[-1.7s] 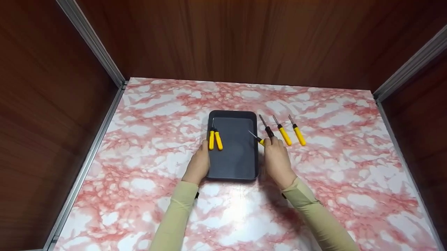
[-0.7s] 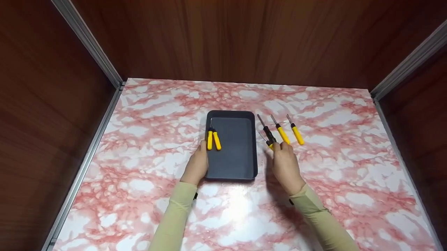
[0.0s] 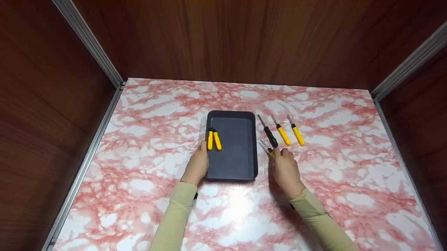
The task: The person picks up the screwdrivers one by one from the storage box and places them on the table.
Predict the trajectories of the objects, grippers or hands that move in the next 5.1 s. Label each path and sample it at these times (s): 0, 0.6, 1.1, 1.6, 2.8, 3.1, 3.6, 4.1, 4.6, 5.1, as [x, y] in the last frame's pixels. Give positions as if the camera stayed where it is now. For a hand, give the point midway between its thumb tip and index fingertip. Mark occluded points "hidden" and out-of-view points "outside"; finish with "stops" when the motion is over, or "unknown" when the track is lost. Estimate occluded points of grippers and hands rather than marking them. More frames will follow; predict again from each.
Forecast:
right hand: [278, 153] [277, 154] [275, 154] [275, 155] [273, 156] [271, 154] [269, 150] [266, 147] [259, 143] [254, 142]

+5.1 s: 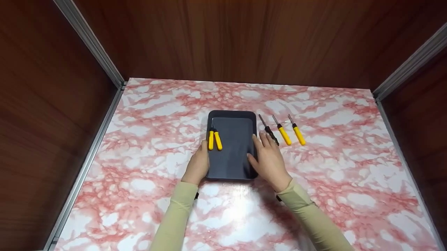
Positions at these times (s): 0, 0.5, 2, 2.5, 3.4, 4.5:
right hand: [254, 142] [247, 139] [230, 131] unknown

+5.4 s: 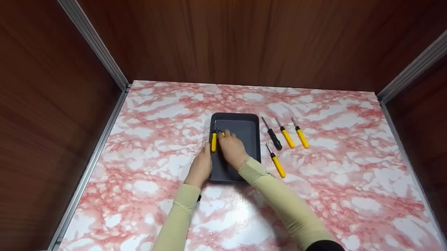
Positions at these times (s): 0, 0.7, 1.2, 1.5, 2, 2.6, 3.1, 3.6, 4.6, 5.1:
yellow-handled screwdriver: [223, 135] [226, 137] [228, 139] [228, 139] [229, 139] [231, 139] [232, 139] [234, 137] [241, 133] [244, 133]
right hand: [226, 135] [230, 135] [233, 137] [233, 138] [234, 137] [236, 136] [239, 135] [240, 133] [249, 130] [252, 130]

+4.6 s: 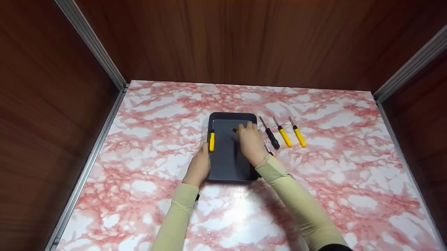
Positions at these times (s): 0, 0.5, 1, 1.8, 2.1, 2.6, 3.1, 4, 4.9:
yellow-handled screwdriver: [239, 132] [241, 132] [245, 133] [257, 135] [262, 137] [269, 138] [277, 143] [289, 148] [292, 155]
right hand: [247, 130] [250, 130] [254, 131] [266, 135] [271, 137] [276, 140] [280, 146] [293, 150] [295, 153]

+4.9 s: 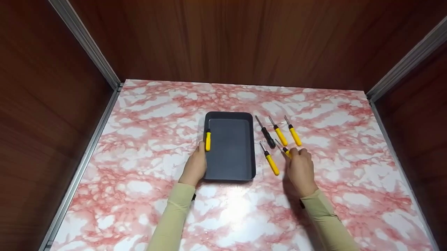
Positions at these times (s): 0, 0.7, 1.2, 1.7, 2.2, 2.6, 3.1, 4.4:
right hand: [291, 152] [292, 154] [291, 153] [291, 153] [290, 152] [289, 155] [286, 151] [268, 143]

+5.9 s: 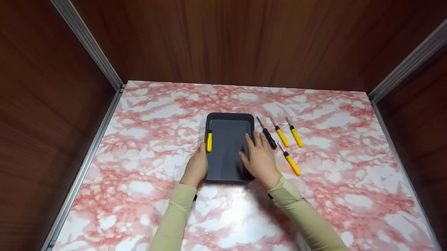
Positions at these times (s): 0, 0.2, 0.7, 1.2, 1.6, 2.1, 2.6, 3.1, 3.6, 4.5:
right hand: [247, 141] [243, 140] [235, 136] [227, 135] [224, 131] [220, 130] [216, 133] [212, 137] [211, 143] [213, 145]

